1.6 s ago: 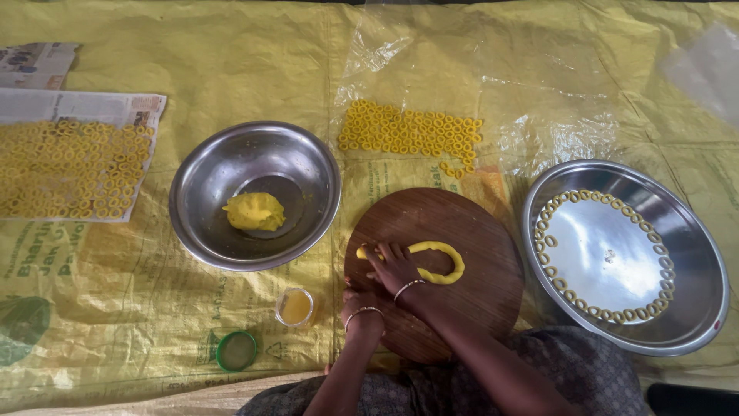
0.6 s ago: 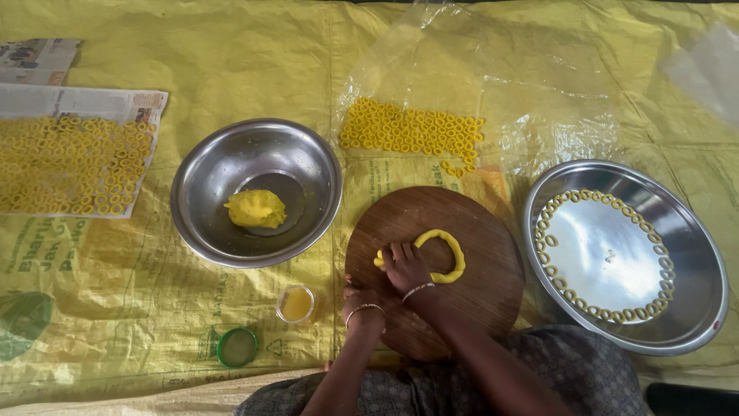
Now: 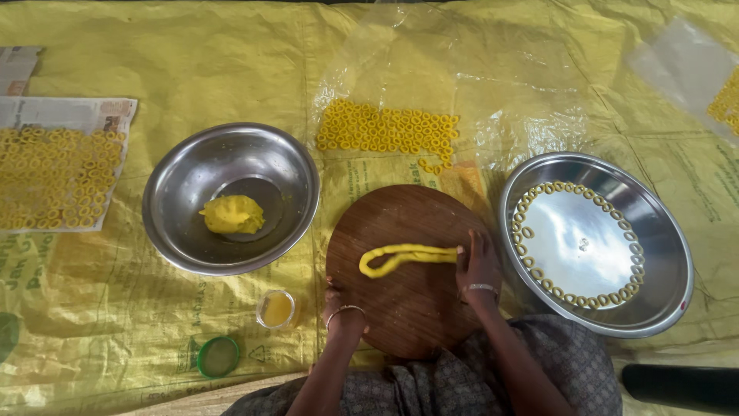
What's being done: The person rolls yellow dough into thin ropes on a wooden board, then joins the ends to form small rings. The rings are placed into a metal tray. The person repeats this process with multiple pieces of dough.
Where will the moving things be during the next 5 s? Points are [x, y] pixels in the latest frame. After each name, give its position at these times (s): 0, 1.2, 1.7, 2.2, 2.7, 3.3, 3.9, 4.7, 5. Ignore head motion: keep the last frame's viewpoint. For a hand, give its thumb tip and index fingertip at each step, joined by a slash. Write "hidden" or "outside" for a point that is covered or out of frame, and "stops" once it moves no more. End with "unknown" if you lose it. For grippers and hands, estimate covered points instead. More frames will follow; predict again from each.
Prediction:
long yellow dough rope: [406, 254] [419, 254] [411, 222] [424, 264] [416, 229] [432, 257] [426, 239] [417, 229] [424, 234]
left hand: [365, 329]/[342, 296] [366, 326]/[337, 290] [365, 326]/[350, 298] [362, 322]/[341, 294] [365, 328]/[344, 290] [364, 319]/[344, 293] [363, 310]/[349, 292] [363, 322]/[346, 297] [361, 320]/[348, 293]
right hand: [458, 247]/[469, 229] [414, 277]/[415, 244] [394, 215]/[403, 188] [404, 296]/[403, 261] [365, 223]/[366, 199] [381, 315]/[370, 290] [354, 268]/[346, 241] [335, 230]/[325, 204] [362, 295]/[346, 266]

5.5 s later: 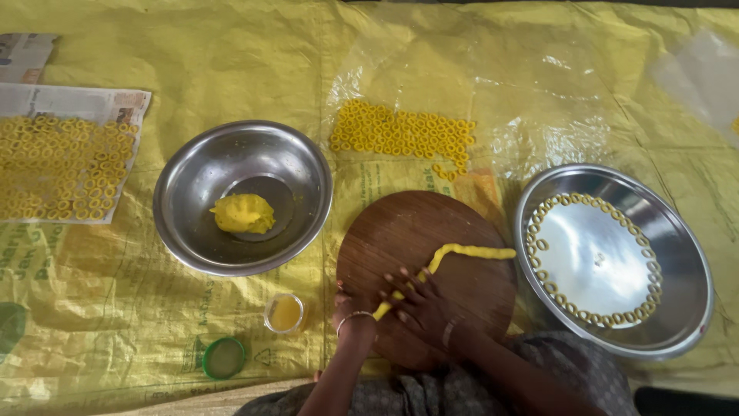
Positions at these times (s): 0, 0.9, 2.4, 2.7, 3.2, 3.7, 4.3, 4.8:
long yellow dough rope: [436, 261] [439, 273] [412, 251] [416, 254] [430, 288] [439, 278] [388, 280] [435, 266]
left hand: [368, 330]/[353, 303] [371, 332]/[347, 302] [371, 334]/[339, 286] [370, 330]/[334, 283] [373, 335]/[332, 281] [374, 335]/[334, 282] [373, 322]/[349, 296] [367, 330]/[352, 303]
right hand: [399, 315]/[383, 291] [412, 326]/[402, 297] [400, 218]/[399, 194] [411, 229]/[423, 203] [473, 286]/[465, 262] [533, 251]/[527, 241] [367, 291]/[366, 255] [432, 281]/[418, 257]

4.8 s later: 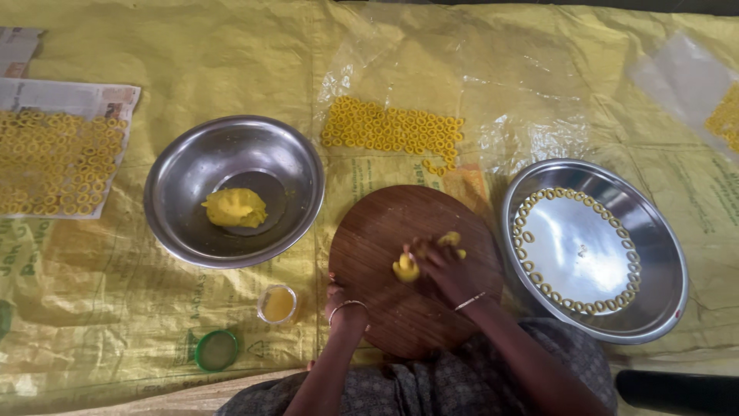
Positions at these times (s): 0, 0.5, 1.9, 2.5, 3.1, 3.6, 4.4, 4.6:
long yellow dough rope: [427, 257] [410, 226] [416, 249] [453, 263] [410, 242] [419, 247] [409, 226] [410, 236]
right hand: [425, 271]/[411, 248] [375, 217]/[376, 189] [356, 249]/[352, 221] [465, 249]/[463, 233] [400, 209]/[405, 182] [398, 256]/[397, 223] [368, 209]/[366, 185] [361, 232]/[358, 204]

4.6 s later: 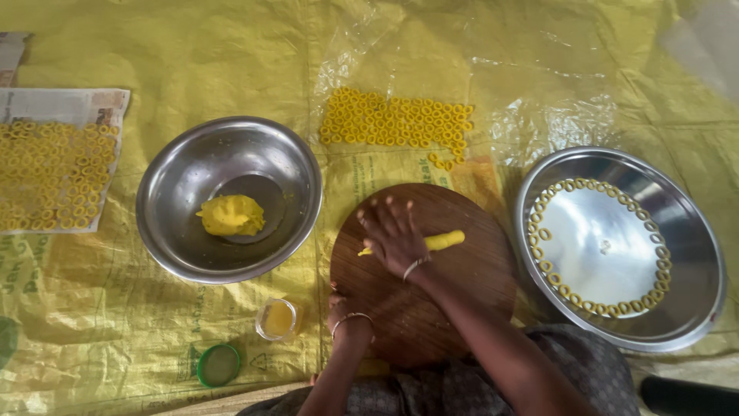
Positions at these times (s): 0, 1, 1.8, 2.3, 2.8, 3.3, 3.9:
long yellow dough rope: [416, 245] [440, 255] [435, 268] [424, 239] [423, 292] [412, 253] [433, 294]
right hand: [364, 242]/[360, 212] [431, 272]/[443, 237] [427, 309]/[425, 274] [368, 241]/[366, 209] [395, 341]/[395, 305] [392, 234]/[391, 205] [435, 317]/[433, 277]

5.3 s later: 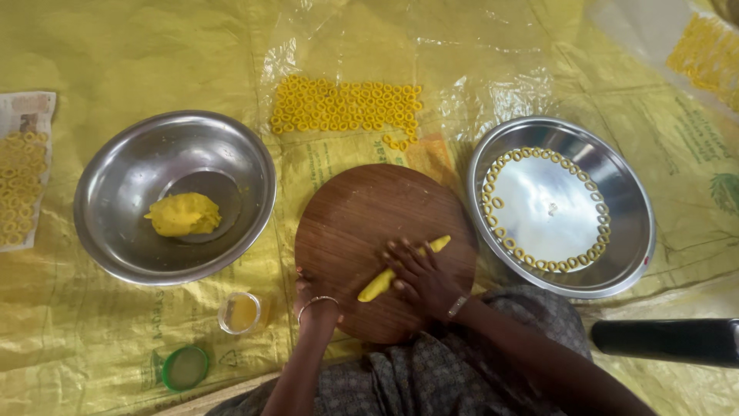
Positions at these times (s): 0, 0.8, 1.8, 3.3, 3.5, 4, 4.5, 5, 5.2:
long yellow dough rope: [403, 268] [401, 273] [395, 258] [413, 280] [391, 245] [409, 277] [405, 271] [405, 275] [405, 281]
left hand: [340, 319]/[309, 282] [339, 322]/[309, 281] [340, 317]/[313, 283] [338, 307]/[306, 280] [337, 315]/[322, 291] [339, 315]/[316, 289] [339, 316]/[319, 286] [337, 319]/[314, 286] [338, 317]/[306, 279]
right hand: [398, 283]/[386, 254] [395, 286]/[385, 255] [365, 272]/[361, 241] [359, 332]/[341, 307] [316, 243]/[310, 213] [352, 313]/[342, 280] [339, 311]/[327, 273] [341, 297]/[336, 261] [372, 308]/[359, 273]

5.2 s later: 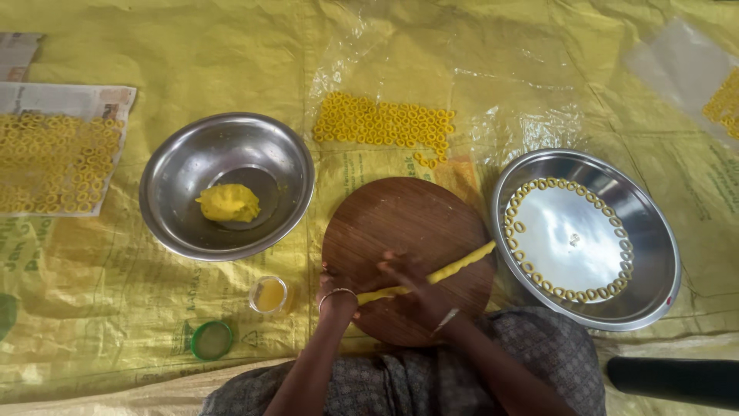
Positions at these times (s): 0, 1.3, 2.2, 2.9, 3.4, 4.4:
long yellow dough rope: [425, 281] [429, 287] [423, 267] [457, 155] [408, 190] [427, 212]
short yellow dough piece: hidden hidden hidden [480, 251] [476, 256] [452, 258]
left hand: [356, 312]/[330, 274] [438, 286]/[437, 252] [436, 262]/[428, 253] [434, 155]/[430, 145] [383, 184]/[379, 178] [368, 302]/[362, 275]
right hand: [391, 302]/[383, 268] [450, 277]/[448, 264] [442, 268]/[444, 253] [488, 235]/[484, 230] [483, 235]/[478, 233] [456, 268]/[454, 248]

